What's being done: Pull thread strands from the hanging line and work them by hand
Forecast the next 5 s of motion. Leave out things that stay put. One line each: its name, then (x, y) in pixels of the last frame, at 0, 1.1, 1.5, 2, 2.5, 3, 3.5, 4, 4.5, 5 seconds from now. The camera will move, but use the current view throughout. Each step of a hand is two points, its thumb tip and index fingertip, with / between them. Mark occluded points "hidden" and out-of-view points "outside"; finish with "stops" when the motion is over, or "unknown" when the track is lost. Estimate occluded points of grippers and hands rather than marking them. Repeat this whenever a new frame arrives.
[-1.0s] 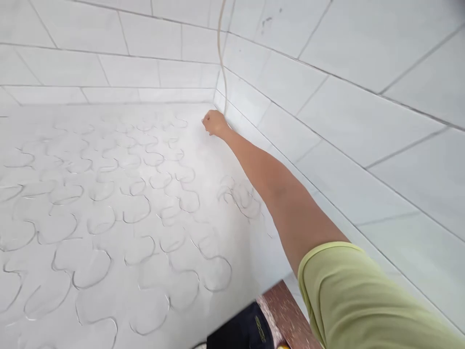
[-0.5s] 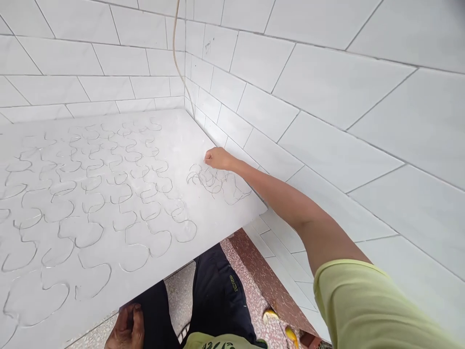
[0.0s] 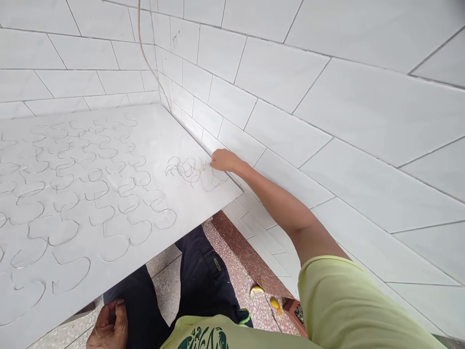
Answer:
thin S-shaped metal wire: hidden (212, 166) (204, 182) (164, 285) (159, 297) (160, 290) (165, 295) (160, 300) (159, 303) (159, 309)
left hand: (121, 303)/(121, 308) (118, 306)/(118, 309) (117, 316)/(119, 317) (166, 306)/(168, 293) (162, 311)/(165, 313) (151, 315)/(155, 319) (154, 317)/(157, 324) (146, 318)/(146, 324) (149, 314)/(149, 322) (152, 316)/(156, 323)
right hand: (213, 167)/(218, 164) (217, 165)/(216, 169) (203, 186)/(210, 197) (158, 277)/(170, 285) (152, 290)/(163, 294) (172, 274)/(172, 268) (165, 274)/(165, 276) (174, 263)/(172, 270) (181, 295)/(169, 310) (179, 303)/(169, 312)

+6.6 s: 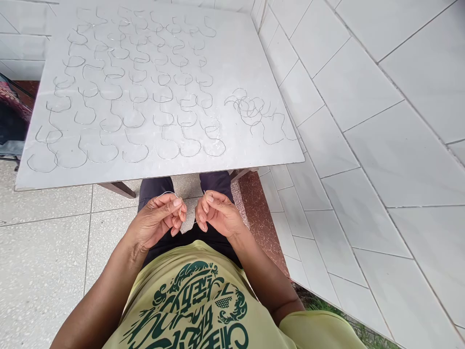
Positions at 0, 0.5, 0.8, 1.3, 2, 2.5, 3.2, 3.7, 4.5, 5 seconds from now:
thin S-shaped metal wire: (188, 209) (189, 215) (189, 200) (194, 200) (197, 202) (203, 214) (194, 204) (200, 204) stops
left hand: (182, 202)/(183, 211) (186, 212)/(182, 225) (186, 199)/(191, 201) (192, 209)/(197, 203) (194, 210)/(201, 206) (199, 213)/(204, 217) (194, 205)/(205, 211) (203, 220)/(200, 222) (194, 207)/(199, 211) (205, 213)/(204, 216)
right hand: (208, 198)/(208, 211) (204, 209)/(210, 223) (200, 200)/(202, 214) (199, 202)/(204, 214) (202, 200)/(204, 214) (196, 202)/(188, 202) (194, 200)/(192, 200) (195, 196)/(197, 211) (201, 200)/(202, 210) (203, 199)/(201, 195)

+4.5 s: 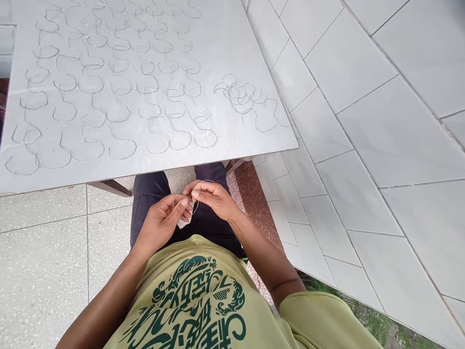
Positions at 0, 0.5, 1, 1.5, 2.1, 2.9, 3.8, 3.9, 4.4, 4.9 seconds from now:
thin S-shaped metal wire: (195, 199) (194, 198) (194, 197) (194, 198) (195, 198) (190, 192) (187, 192) (187, 192) (181, 190) (190, 189)
left hand: (186, 202)/(192, 205) (198, 207)/(198, 210) (197, 208)/(200, 207) (195, 208)/(196, 208) (194, 205)/(196, 203) (191, 203)/(192, 201) (195, 204)/(197, 201) (194, 203)/(195, 200) (186, 193)/(187, 188) (177, 196)/(188, 194)
right hand: (193, 194)/(196, 204) (195, 193)/(193, 189) (197, 189)/(191, 193) (198, 189)/(193, 195) (202, 180)/(194, 190) (199, 186)/(196, 186) (195, 182)/(194, 190) (194, 183)/(191, 182) (186, 198)/(188, 211) (195, 188)/(204, 204)

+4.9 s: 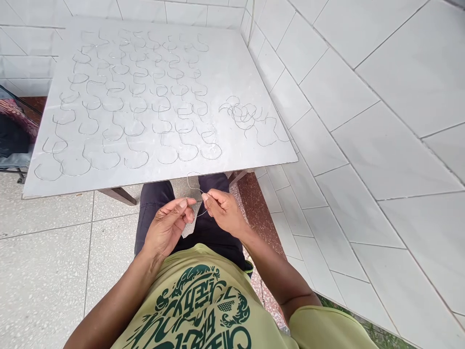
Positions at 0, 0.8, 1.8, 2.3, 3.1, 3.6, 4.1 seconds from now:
thin S-shaped metal wire: (198, 197) (194, 203) (196, 214) (191, 208) (192, 212) (191, 208) (192, 204)
left hand: (186, 203)/(195, 201) (189, 196)/(187, 190) (191, 204)/(197, 206) (183, 196)/(189, 192) (182, 204)/(186, 208) (175, 196)/(180, 194) (185, 213)/(186, 216)
right hand: (203, 196)/(210, 211) (202, 207)/(219, 218) (199, 199)/(195, 202) (198, 212)/(197, 217) (195, 213)/(197, 218) (198, 206)/(199, 212) (201, 200)/(200, 204)

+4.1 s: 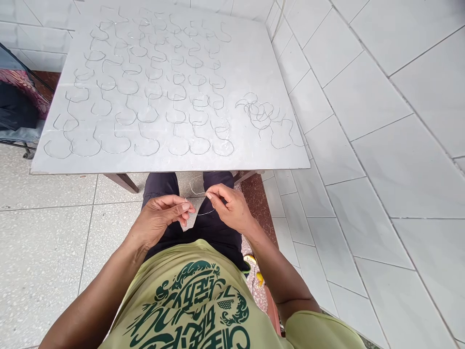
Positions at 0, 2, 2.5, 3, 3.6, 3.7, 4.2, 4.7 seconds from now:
thin S-shaped metal wire: (200, 198) (236, 40) (227, 44) hidden hidden hidden hidden hidden
thin S-shaped metal wire: (281, 135) (281, 135) (281, 135) (281, 135) (281, 135) (281, 135) (269, 131) (269, 148)
left hand: (193, 206)/(193, 209) (159, 197)/(162, 193) unknown
right hand: (209, 195)/(207, 199) (242, 39)/(241, 39) (233, 44)/(233, 45) (253, 40)/(253, 45) (283, 103)/(288, 94) (284, 110)/(294, 98) (268, 132)/(277, 131) (285, 122)/(275, 140)

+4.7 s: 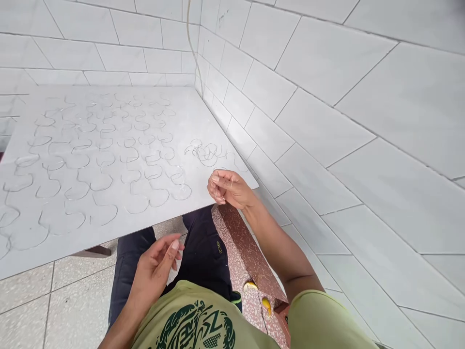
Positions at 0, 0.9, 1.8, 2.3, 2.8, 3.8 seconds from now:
thin S-shaped metal wire: (216, 192) (177, 243) (172, 241) (169, 247) (173, 245) (154, 249)
left hand: (176, 246)/(179, 236) (160, 239)/(168, 244) (150, 238)/(158, 239) (157, 244)/(162, 241) (174, 255)/(171, 237) (151, 245)/(154, 241)
right hand: (213, 178)/(215, 188) (182, 218)/(184, 229) (179, 238)/(172, 236) (175, 243)/(177, 246) (170, 240)/(173, 241) (173, 241)/(173, 254)

